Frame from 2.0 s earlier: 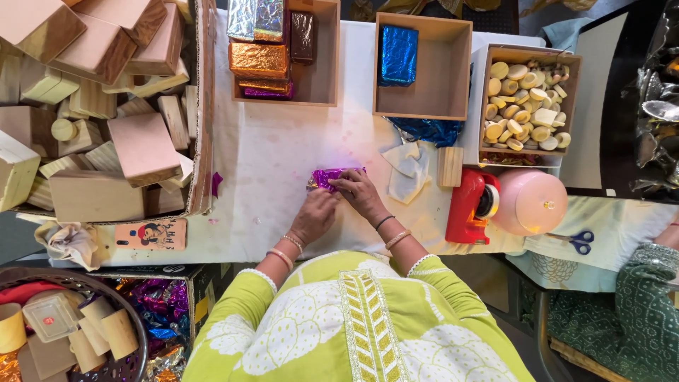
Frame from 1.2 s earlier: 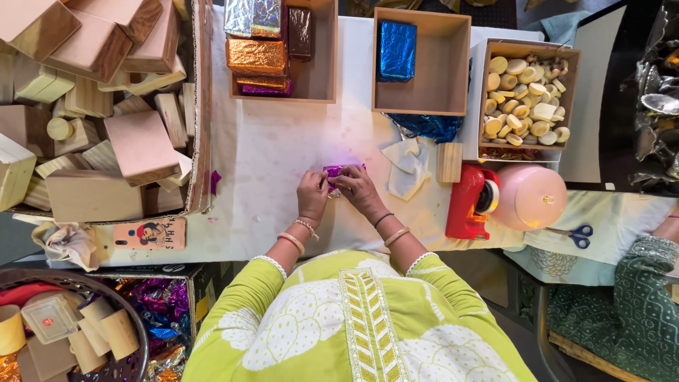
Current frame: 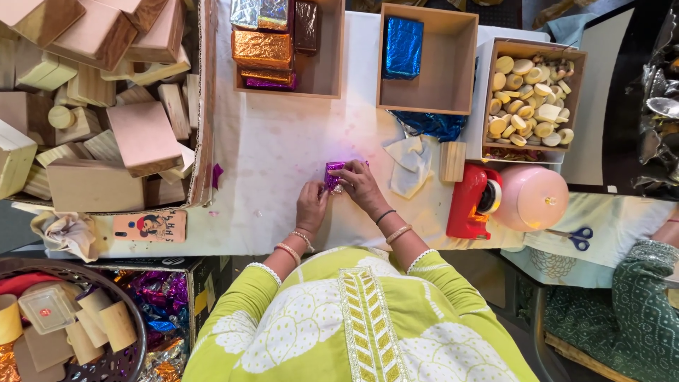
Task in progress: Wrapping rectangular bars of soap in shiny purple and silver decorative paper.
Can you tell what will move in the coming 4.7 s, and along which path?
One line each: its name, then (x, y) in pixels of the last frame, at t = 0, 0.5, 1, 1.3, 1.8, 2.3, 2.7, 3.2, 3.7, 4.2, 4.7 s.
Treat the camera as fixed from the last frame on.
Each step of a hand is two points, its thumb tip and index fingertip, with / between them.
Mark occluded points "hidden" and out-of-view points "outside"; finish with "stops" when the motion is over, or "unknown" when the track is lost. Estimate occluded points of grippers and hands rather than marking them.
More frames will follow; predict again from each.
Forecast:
left hand: (328, 192)/(324, 185) (325, 189)/(324, 184) (334, 190)/(326, 179) (331, 187)/(324, 183) (317, 190)/(319, 172) (311, 178)/(316, 173) (327, 184)/(333, 168) (321, 190)/(328, 177) (311, 173)/(319, 154) (309, 166)/(313, 156) (328, 184)/(336, 165)
right hand: (340, 182)/(331, 172) (342, 185)/(332, 173) (335, 185)/(332, 171) (333, 186)/(331, 171) (344, 181)/(341, 163) (346, 179)/(343, 165) (344, 180)/(345, 166) (343, 180)/(333, 170) (336, 188)/(328, 174) (337, 188)/(329, 175) (336, 189)/(334, 177)

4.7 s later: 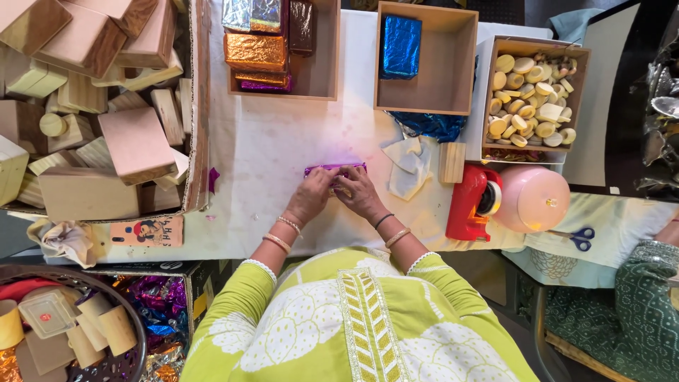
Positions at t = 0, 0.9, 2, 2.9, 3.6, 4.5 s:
right hand: (336, 192)/(334, 181) (364, 198)/(353, 179) (494, 227)/(500, 223) (486, 229)/(490, 231) (475, 237)/(474, 238) (341, 174)/(345, 171)

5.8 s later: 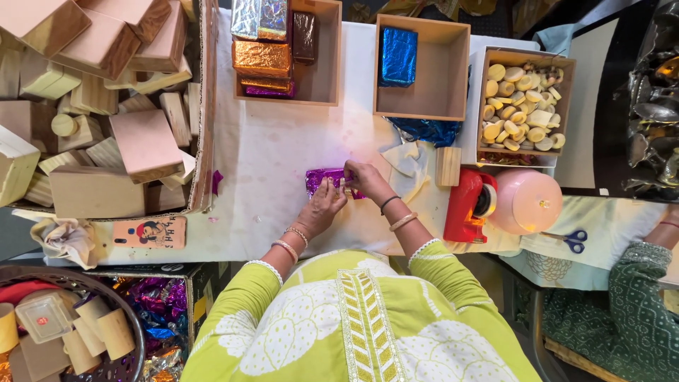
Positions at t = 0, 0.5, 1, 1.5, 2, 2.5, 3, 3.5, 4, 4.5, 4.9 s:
left hand: (331, 202)/(342, 189) (333, 206)/(335, 186) (324, 208)/(332, 184) (316, 200)/(297, 191) (340, 202)/(327, 195) (335, 196)/(333, 182) (352, 188)/(341, 174) (342, 175)/(336, 174) (340, 176)/(341, 170) stops
right hand: (345, 184)/(349, 174) (348, 179)/(355, 172) (355, 204)/(352, 170) (352, 182)/(352, 163) (344, 206)/(347, 201) (357, 189)/(363, 171) (354, 176)/(349, 172) (357, 175)/(357, 172) (351, 172)/(361, 169) (349, 176)/(362, 161) (346, 172)/(358, 158)

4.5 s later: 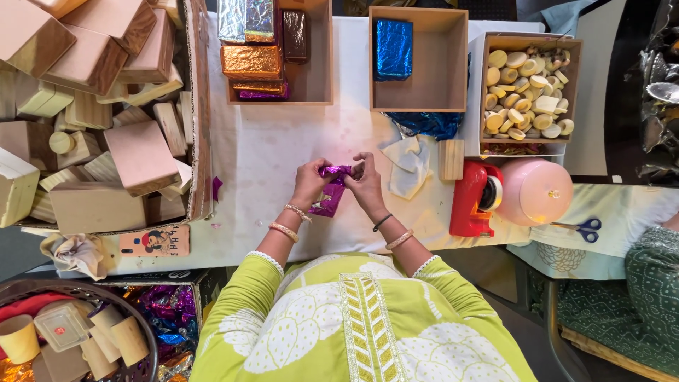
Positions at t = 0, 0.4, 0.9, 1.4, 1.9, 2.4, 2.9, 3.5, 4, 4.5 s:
left hand: (335, 174)/(333, 168) (332, 173)/(331, 166) (326, 170)/(326, 167) (327, 169)/(334, 164) (326, 169)/(331, 163) (314, 163)/(314, 156) (312, 158)/(315, 155) (323, 172)/(322, 168) (323, 174)/(322, 169) (321, 179)/(321, 177)
right hand: (343, 175)/(355, 159) (339, 171)/(351, 156) (338, 176)/(340, 161) (337, 186)/(335, 169) (344, 185)/(340, 170) (338, 185)/(331, 171) stops

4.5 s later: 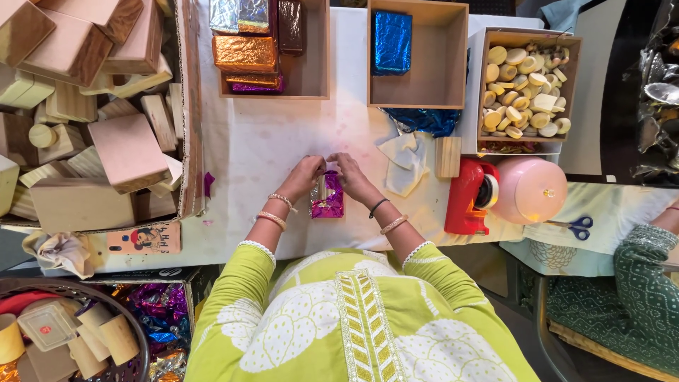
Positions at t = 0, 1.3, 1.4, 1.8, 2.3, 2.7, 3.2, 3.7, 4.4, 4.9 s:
left hand: (321, 171)/(321, 168) (325, 182)/(321, 176) stops
right hand: (341, 175)/(331, 158) (338, 175)/(338, 163) (345, 174)/(349, 165) (452, 195)/(458, 193) (484, 220)/(487, 220) (490, 221)/(492, 223) (478, 233)/(481, 234) (375, 194)/(379, 192) (327, 171)/(330, 170) (327, 173)/(327, 165)

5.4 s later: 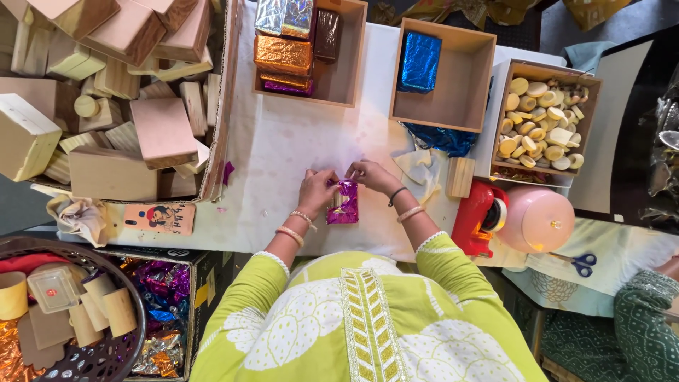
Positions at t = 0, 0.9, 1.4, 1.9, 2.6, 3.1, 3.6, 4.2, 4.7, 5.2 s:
bar in shiny purple foil: (343, 202) (349, 183) (354, 186) (357, 186) (354, 187) (355, 184) (359, 181) stops
left hand: (340, 189)/(335, 180) (336, 200)/(321, 176) (342, 187)/(341, 179) (341, 189)/(345, 184) (339, 196)/(343, 191) (335, 202)/(343, 190) (340, 196)/(349, 186) (343, 196)/(364, 179) (344, 197)/(366, 182) (348, 194)/(365, 183)
right hand: (351, 178)/(348, 176) (366, 188)/(371, 173) (367, 190)/(371, 185) (369, 187)/(371, 172) (370, 198)/(368, 190) (375, 197)/(367, 187) (374, 196)/(371, 183) (377, 207)/(369, 190) (488, 243)/(501, 235) (482, 239)/(483, 236)

